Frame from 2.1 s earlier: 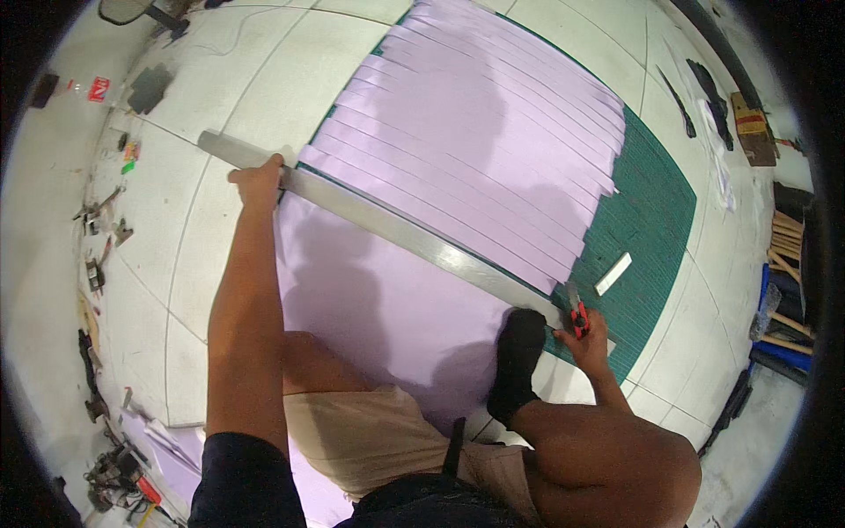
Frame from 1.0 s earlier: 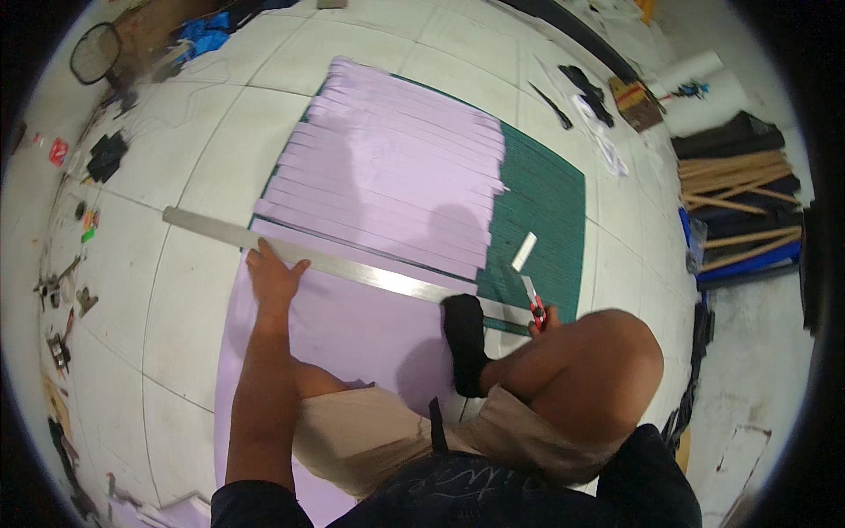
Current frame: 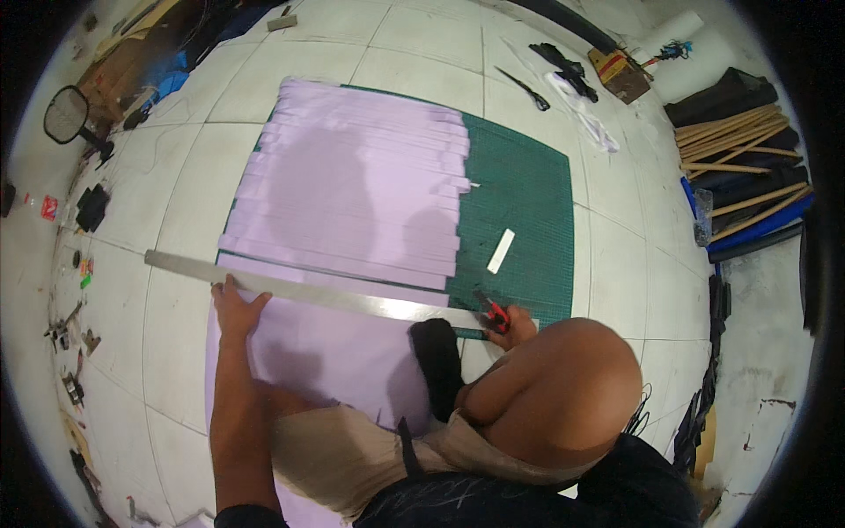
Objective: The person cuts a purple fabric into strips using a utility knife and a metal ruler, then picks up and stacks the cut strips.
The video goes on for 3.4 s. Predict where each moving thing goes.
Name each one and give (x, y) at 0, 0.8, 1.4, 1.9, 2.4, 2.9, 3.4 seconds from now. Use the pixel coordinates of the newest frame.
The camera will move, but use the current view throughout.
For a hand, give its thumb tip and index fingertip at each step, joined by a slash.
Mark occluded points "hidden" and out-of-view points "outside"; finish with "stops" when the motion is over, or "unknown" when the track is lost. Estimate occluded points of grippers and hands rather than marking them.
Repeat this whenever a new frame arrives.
long metal ruler: (323, 297) (344, 308) (341, 313) (340, 313) (340, 315) (308, 302) (286, 292)
red utility knife: (494, 313) (519, 231) (468, 254) (464, 257) (467, 257) (426, 195) (251, 195)
short shiny metal measuring strip: (500, 251) (498, 257) (449, 282) (448, 283) (448, 283) (393, 244) (237, 243)
right hand: (488, 336)/(503, 321) (503, 245)/(510, 242) (450, 272)/(457, 260) (448, 272)/(456, 260) (451, 273)/(455, 262) (407, 220)/(415, 215) (243, 218)/(254, 214)

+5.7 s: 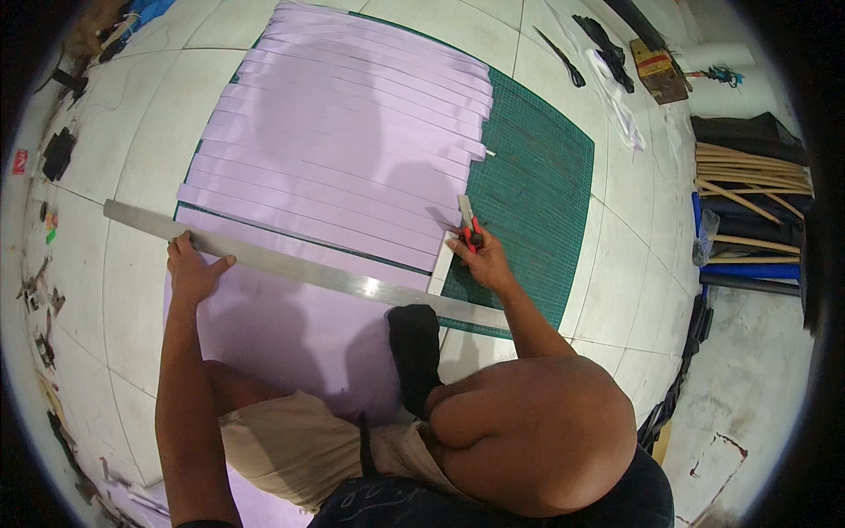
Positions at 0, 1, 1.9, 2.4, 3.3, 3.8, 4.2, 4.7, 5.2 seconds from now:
long metal ruler: (314, 275) (309, 278) (264, 265) (261, 260) (300, 269) (294, 265) (254, 265) (251, 265) (280, 257)
red utility knife: (473, 228) (523, 210) (209, 230) (198, 228) (473, 305) (447, 271) (210, 226) (197, 227) (322, 258)
short shiny metal measuring strip: (442, 264) (486, 238) (469, 234) stops
left hand: (228, 263)/(185, 232) (213, 259)/(183, 232) (214, 258)/(166, 222) (215, 256)/(183, 210) (204, 252)/(180, 208) (210, 252)/(176, 207) (214, 256)/(164, 208) (214, 253)/(178, 205) (211, 251)/(185, 205)
right hand: (450, 243)/(457, 233) (502, 216)/(515, 209) (226, 243)/(230, 235) (217, 242)/(218, 231) (492, 320)/(489, 309) (463, 289)/(466, 274) (228, 245)/(234, 230) (212, 243)/(217, 230) (344, 271)/(343, 258)

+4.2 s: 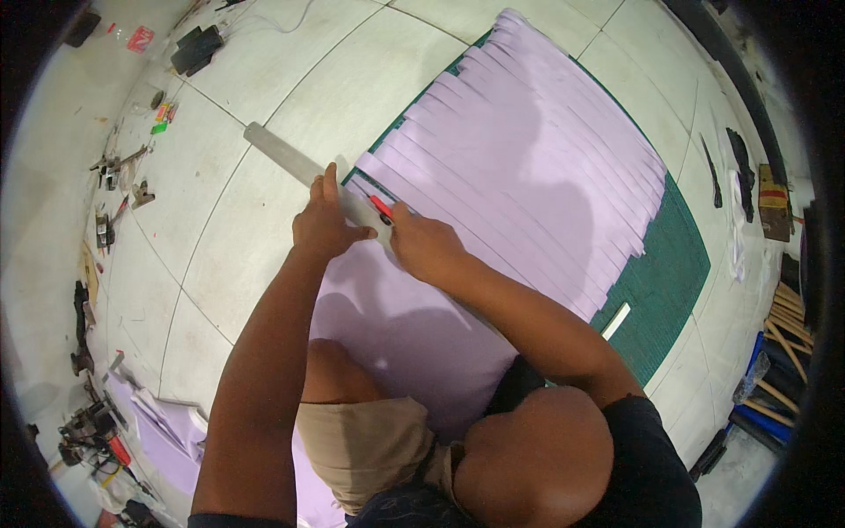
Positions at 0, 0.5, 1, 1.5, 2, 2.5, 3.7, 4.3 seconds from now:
long metal ruler: (409, 264) (406, 262) (433, 265) (441, 275) (425, 262) (406, 263) (440, 272) (434, 268)
red utility knife: (382, 209) (364, 201) (483, 288) (580, 376) (554, 298) (368, 204) (574, 371) (573, 326)
left hand: (368, 236)/(327, 163) (369, 234)/(346, 168) (364, 229)/(351, 170) (358, 227)/(348, 167) (367, 234)/(333, 165) (369, 235)/(329, 167) (355, 227)/(346, 169) (367, 231)/(343, 168)
right hand: (397, 236)/(405, 224) (377, 226)/(385, 215) (501, 310)/(500, 296) (591, 391)/(592, 380) (562, 325)/(569, 311) (382, 227)/(389, 217) (581, 391)/(583, 374) (576, 350)/(585, 335)

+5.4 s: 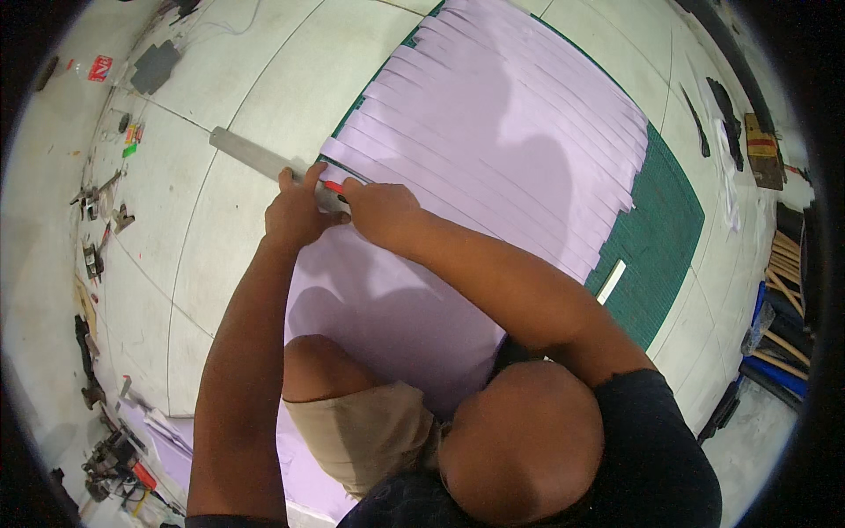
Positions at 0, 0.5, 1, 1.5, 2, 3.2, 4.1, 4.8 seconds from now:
long metal ruler: (383, 242) (421, 251) (421, 252) (391, 249) (387, 245) (418, 250) (390, 246) (411, 245)
red utility knife: (334, 189) (515, 299) (596, 320) (349, 200) (338, 192) (592, 287) (341, 198) (471, 268)
left hand: (339, 223)/(320, 166) (333, 217)/(313, 161) (335, 218)/(303, 158) (340, 221)/(296, 161) (339, 221)/(315, 161) (331, 217)/(305, 165) (334, 222)/(320, 166) (332, 216)/(320, 161)
right hand: (361, 214)/(361, 203) (538, 319)/(532, 304) (606, 340)/(608, 328) (373, 222)/(378, 213) (356, 212)/(360, 204) (594, 318)/(602, 309) (366, 220)/(368, 208) (491, 289)/(486, 274)

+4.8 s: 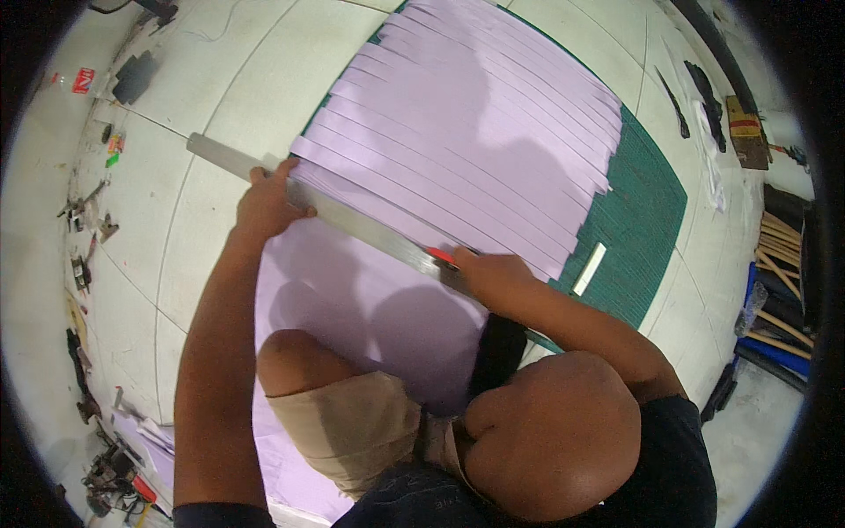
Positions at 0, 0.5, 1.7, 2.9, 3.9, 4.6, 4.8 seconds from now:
long metal ruler: (383, 239) (397, 255) (415, 263) (397, 264) (396, 264) (410, 270) (414, 270)
red utility knife: (442, 257) (582, 307) (542, 278) (543, 313) (552, 325) stops
left hand: (304, 214)/(290, 162) (295, 213)/(264, 161) (281, 170)/(267, 165) (250, 181)/(224, 192) (336, 240)/(285, 201) (328, 239)/(275, 198) (329, 240)/(276, 198)
right hand: (463, 277)/(458, 263) (594, 327)/(598, 320) (518, 295)/(538, 300) (523, 342)/(548, 324) (529, 345)/(553, 335) stops

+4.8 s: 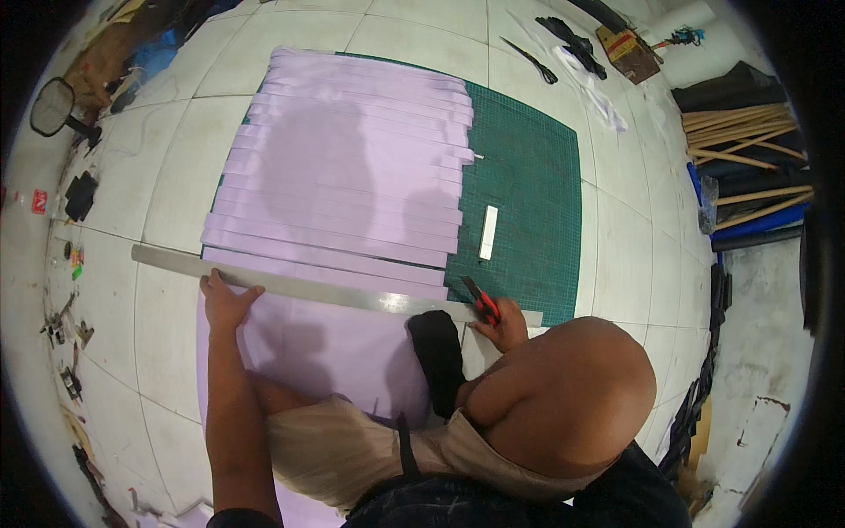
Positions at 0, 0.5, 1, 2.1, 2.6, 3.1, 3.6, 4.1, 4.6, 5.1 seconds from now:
long metal ruler: (333, 294) (331, 298) (337, 300) (336, 303) (337, 304) (337, 305) (338, 304) (335, 308) (300, 298) (274, 287)
red utility knife: (483, 304) (501, 249) (503, 207) (467, 238) (467, 240) (468, 240) (469, 240) (471, 242) (365, 187) (229, 183)
short shiny metal measuring strip: (488, 232) (488, 232) (488, 238) (448, 275) (450, 275) (450, 276) (450, 275) (450, 276) (340, 238) (215, 230)
right hand: (475, 328)/(488, 310) (489, 259)/(490, 256) (486, 229)/(495, 217) (453, 262)/(457, 244) (453, 262)/(458, 244) (455, 264)/(460, 250) (455, 263)/(459, 246) (457, 265)/(461, 249) (357, 219)/(363, 206) (224, 209)/(235, 198)

